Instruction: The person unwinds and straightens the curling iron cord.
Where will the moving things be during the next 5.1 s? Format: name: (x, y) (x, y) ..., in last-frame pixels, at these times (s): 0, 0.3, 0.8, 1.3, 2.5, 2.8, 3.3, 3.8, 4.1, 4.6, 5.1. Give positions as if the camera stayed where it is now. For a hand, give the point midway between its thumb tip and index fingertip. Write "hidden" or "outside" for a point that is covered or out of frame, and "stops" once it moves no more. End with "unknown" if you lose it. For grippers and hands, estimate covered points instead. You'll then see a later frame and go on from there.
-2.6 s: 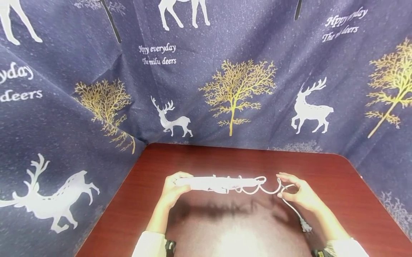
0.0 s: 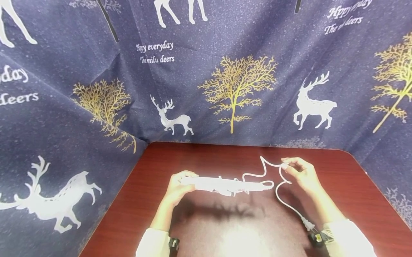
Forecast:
white curling iron with cord: (223, 186) (221, 184) (218, 180) (217, 177) (212, 169) (213, 171) (215, 173) (218, 178) stops
left hand: (195, 183) (194, 182) (191, 179) (191, 177) (185, 172) (186, 174) (187, 176) (190, 178) stops
right hand: (284, 166) (288, 167) (294, 171) (302, 177) (294, 186) (288, 181) (284, 177) (287, 163) (289, 153) (292, 162) (294, 180)

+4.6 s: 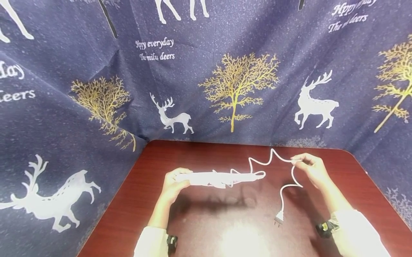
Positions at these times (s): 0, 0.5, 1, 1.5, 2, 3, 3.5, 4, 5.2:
right hand: (293, 162) (295, 180) (288, 167) (268, 179) (261, 190) (266, 187) (277, 166) (283, 163) (294, 189)

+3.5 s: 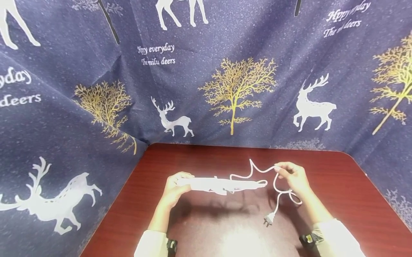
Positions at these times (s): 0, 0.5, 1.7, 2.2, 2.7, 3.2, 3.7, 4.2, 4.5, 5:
white curling iron with cord: (218, 185) (216, 184) (213, 176) (212, 175) (213, 176) (218, 180) (219, 185) stops
right hand: (276, 168) (282, 164) (293, 190) (286, 196) (280, 195) (277, 186) (276, 173) (278, 169) (278, 178) (279, 180)

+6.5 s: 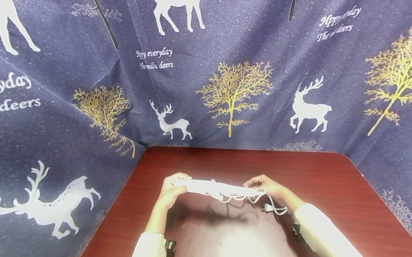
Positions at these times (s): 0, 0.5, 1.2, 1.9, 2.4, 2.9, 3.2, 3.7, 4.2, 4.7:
white curling iron with cord: (215, 188) (214, 189) (215, 189) (214, 189) (212, 183) (209, 178) (208, 177) (207, 174) (205, 174) (203, 176)
left hand: (187, 186) (186, 186) (187, 187) (187, 187) (186, 183) (184, 181) (182, 180) (181, 178) (179, 179) (178, 180)
right hand: (247, 191) (248, 187) (254, 168) (271, 158) (276, 166) (281, 176) (283, 186) (278, 199) (275, 197) (276, 190)

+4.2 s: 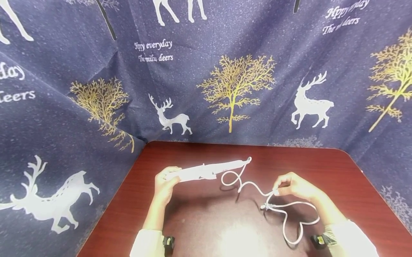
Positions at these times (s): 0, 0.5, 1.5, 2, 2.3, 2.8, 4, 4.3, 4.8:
right hand: (276, 194) (277, 186) (281, 178) (281, 191) (278, 199) (273, 203) (277, 197) (276, 197) (288, 200)

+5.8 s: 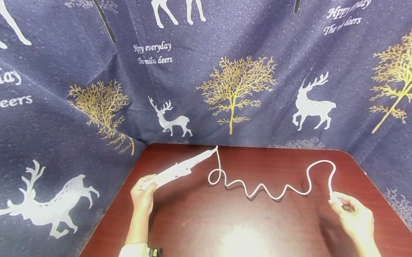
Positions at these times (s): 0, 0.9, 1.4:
white curling iron with cord: (178, 170) (168, 173) (172, 174)
right hand: (333, 199) (333, 207) (336, 208)

